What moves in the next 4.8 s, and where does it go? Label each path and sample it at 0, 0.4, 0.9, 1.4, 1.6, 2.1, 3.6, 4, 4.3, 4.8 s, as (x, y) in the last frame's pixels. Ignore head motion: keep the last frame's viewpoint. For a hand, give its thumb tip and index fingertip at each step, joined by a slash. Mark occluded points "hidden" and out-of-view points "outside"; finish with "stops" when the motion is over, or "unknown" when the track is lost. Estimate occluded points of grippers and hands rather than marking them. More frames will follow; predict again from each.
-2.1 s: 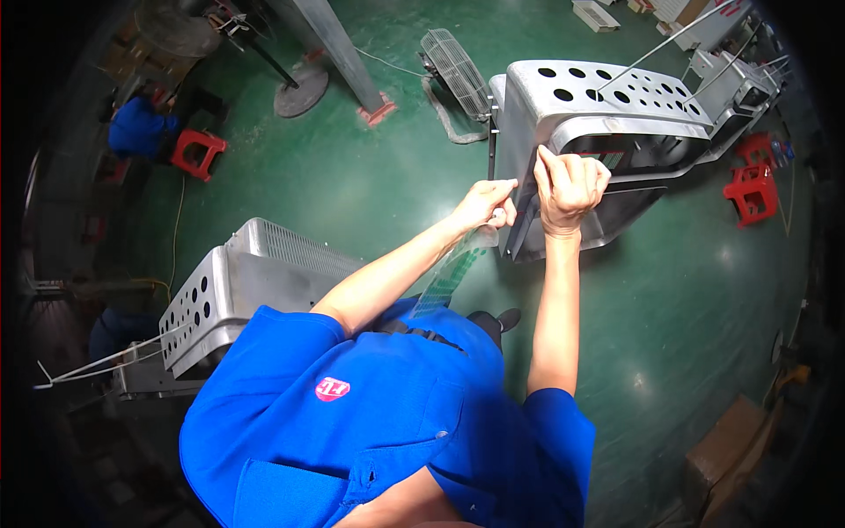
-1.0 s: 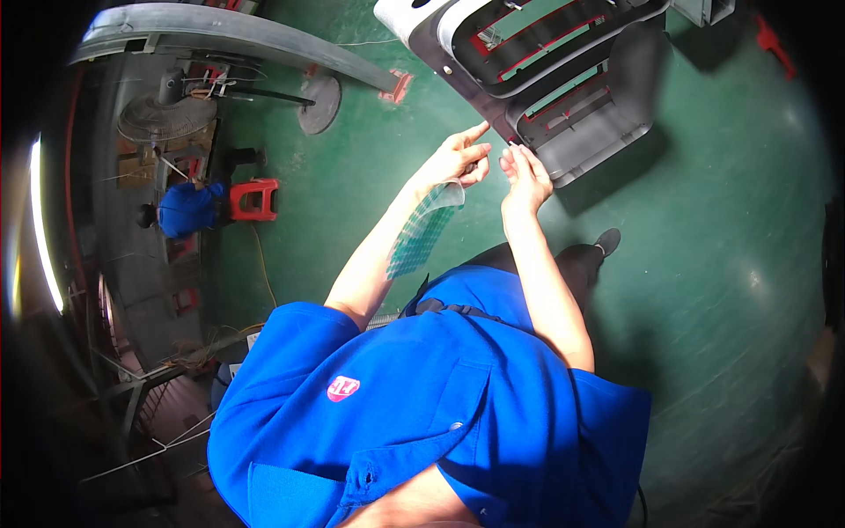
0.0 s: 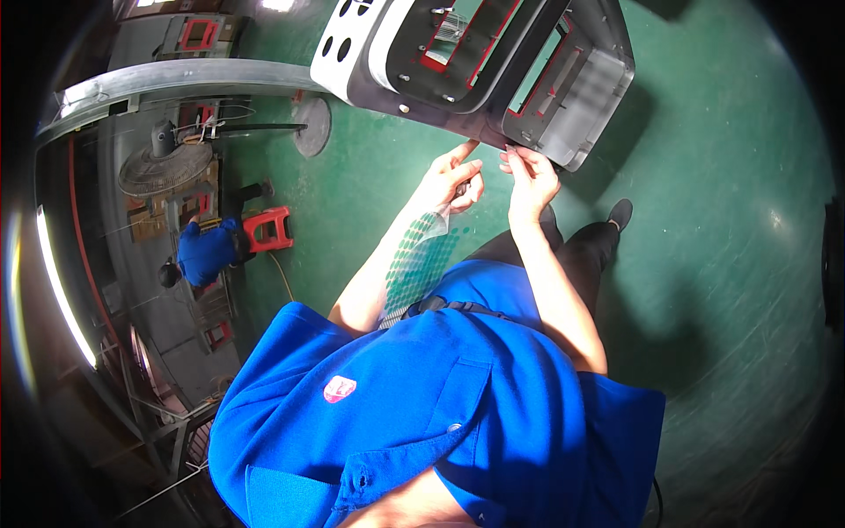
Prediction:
clear sheet of green dot stickers: (417, 264) (422, 267) (446, 286) (476, 295) (489, 298) (534, 288) (505, 249) (507, 245) (512, 245) (513, 265)
handful of small white caps: (461, 190) (458, 194) hidden hidden hidden hidden hidden (469, 184) (475, 182) (483, 196)
gray metal housing with round holes: (488, 66) (474, 63) (449, 61) (440, 70) (439, 77) (439, 61) (432, 69) stops
left hand: (479, 162)/(481, 141) (477, 164)/(473, 147) (461, 155)/(454, 150) (463, 158)/(462, 155) (468, 160)/(463, 160) (477, 150)/(470, 148) (447, 141)/(441, 137) (452, 141)/(450, 138) (447, 146)/(452, 142) (423, 172)/(452, 159)
right hand: (512, 152)/(516, 148) (503, 149)/(507, 152) (536, 170)/(533, 169) (571, 171)/(566, 171) (583, 165)/(577, 165) (572, 133)/(567, 135) (465, 111)/(463, 112) (461, 111)/(460, 113) (458, 113)/(458, 120) (489, 135)/(487, 130)

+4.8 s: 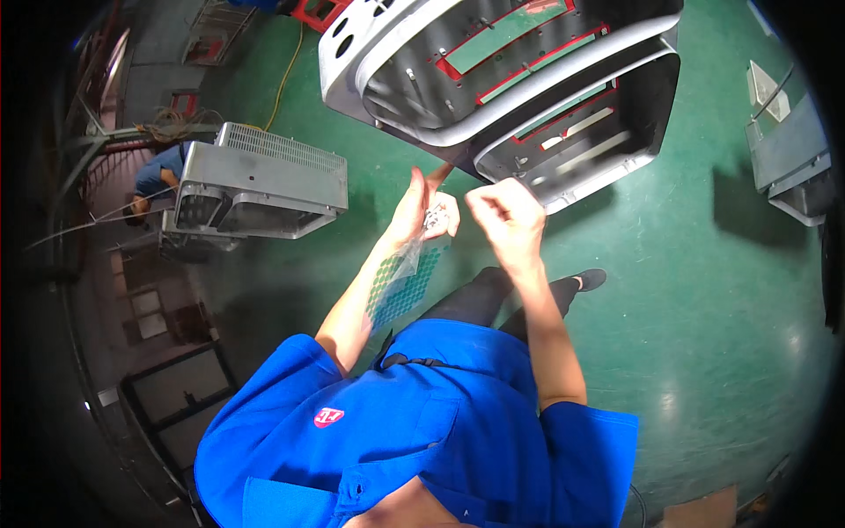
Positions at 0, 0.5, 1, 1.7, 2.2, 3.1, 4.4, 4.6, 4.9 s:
clear sheet of green dot stickers: (403, 282) (407, 276) (405, 271) (422, 283) (419, 284) (422, 281) (404, 276) (412, 276) (424, 283)
gray metal housing with round holes: (508, 92) (552, 63) (531, 73) (499, 93) (477, 90) (476, 80) (499, 79) (496, 82) (490, 80)
left hand: (409, 167)/(450, 162) (414, 156)/(464, 159) (427, 159)/(463, 164) (422, 168)/(459, 162) (410, 171)/(445, 168) (405, 168)/(441, 177) (401, 169)/(453, 204) (400, 166)/(451, 192) (402, 165)/(435, 177)
right hand: (479, 194)/(483, 190) (442, 210)/(449, 205) (538, 96)/(540, 93) (456, 42)/(460, 41) (429, 56)/(433, 51) (480, 101)/(488, 100) (522, 146)/(522, 142) (455, 100)/(458, 95) (409, 78)/(410, 70)

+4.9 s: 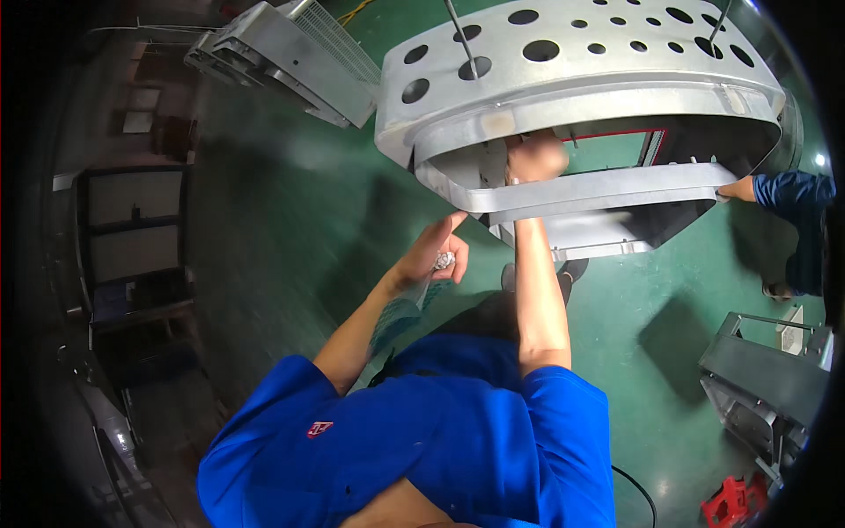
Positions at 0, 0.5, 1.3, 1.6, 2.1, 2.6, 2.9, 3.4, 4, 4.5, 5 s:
clear sheet of green dot stickers: (404, 314) (415, 319) (476, 327) (536, 361) (630, 453) (672, 443) (696, 393) (701, 397) (698, 426) (699, 433) (707, 439)
gray metal housing with round holes: (578, 139) (551, 137) (558, 81) stops
gray metal housing with round holes: (766, 383) (766, 383) (766, 383) (766, 383) (766, 383) (766, 383) (766, 383) (798, 379) (797, 386) (797, 388) (802, 395)
small white cap: hidden hidden hidden hidden hidden (702, 471) (710, 470) (734, 452) (730, 462) (727, 472) (727, 473)
left hand: (445, 214)/(467, 212) (441, 222)/(466, 211) (557, 252)/(569, 271) (636, 298)/(627, 322) (699, 419)/(676, 436) (731, 423)/(734, 405) (754, 374)/(757, 342) (751, 375)/(755, 341) (746, 398)/(752, 363) (748, 406)/(751, 373) (750, 404)/(750, 395)
right hand: (510, 120)/(516, 114) (486, 110)/(491, 106) (532, 299)/(542, 291) (603, 346)/(615, 343) (678, 452)/(682, 448) (703, 472)/(703, 473) (711, 470)/(712, 470) (736, 453)/(737, 451) (732, 462)/(732, 460) (730, 472)/(729, 471) (730, 474)/(729, 472)

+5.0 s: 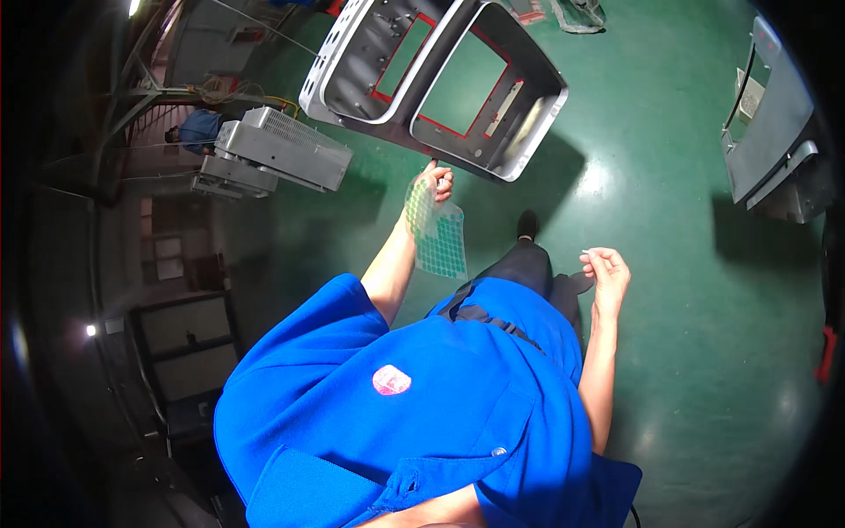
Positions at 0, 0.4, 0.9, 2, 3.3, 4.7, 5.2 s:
clear sheet of green dot stickers: (437, 235) (446, 233) (545, 215) (717, 161) (727, 151) (819, 227) (820, 237)
gray metal housing with round holes: (436, 82) (431, 76) (429, 58) stops
small white cap: (584, 253) (616, 253) (665, 225) hidden hidden hidden hidden
left hand: (445, 167)/(444, 164) (450, 167)/(450, 166) (575, 153)/(583, 151) (780, 135)/(777, 112) (781, 126)/(771, 105) unknown
right hand: (593, 251)/(591, 251) (623, 255)/(621, 255) (675, 230)/(671, 231) unknown

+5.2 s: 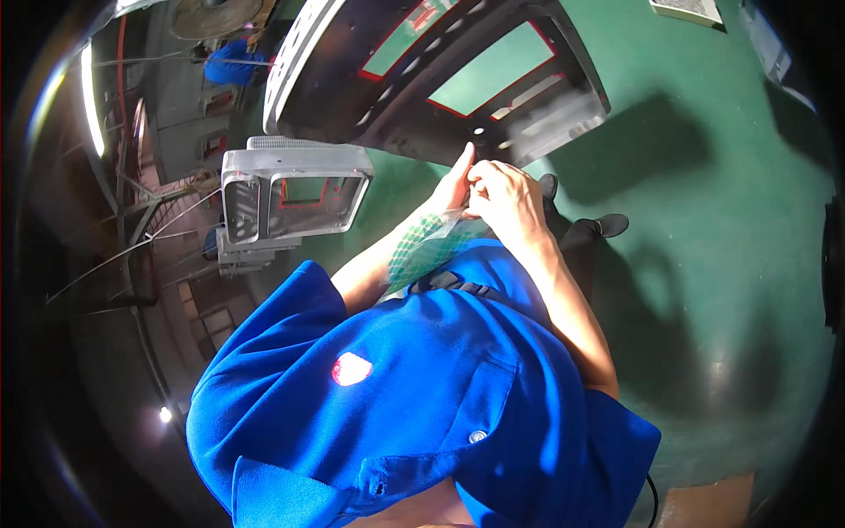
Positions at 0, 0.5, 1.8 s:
clear sheet of green dot stickers: (429, 248) (375, 244) (355, 209)
gray metal housing with round holes: (436, 77) (436, 77) (436, 35)
left hand: (464, 141)/(481, 177) (396, 159)/(411, 158) (380, 129)/(390, 108)
right hand: (476, 187)/(480, 177) (423, 118)/(425, 114) (404, 75)/(409, 74)

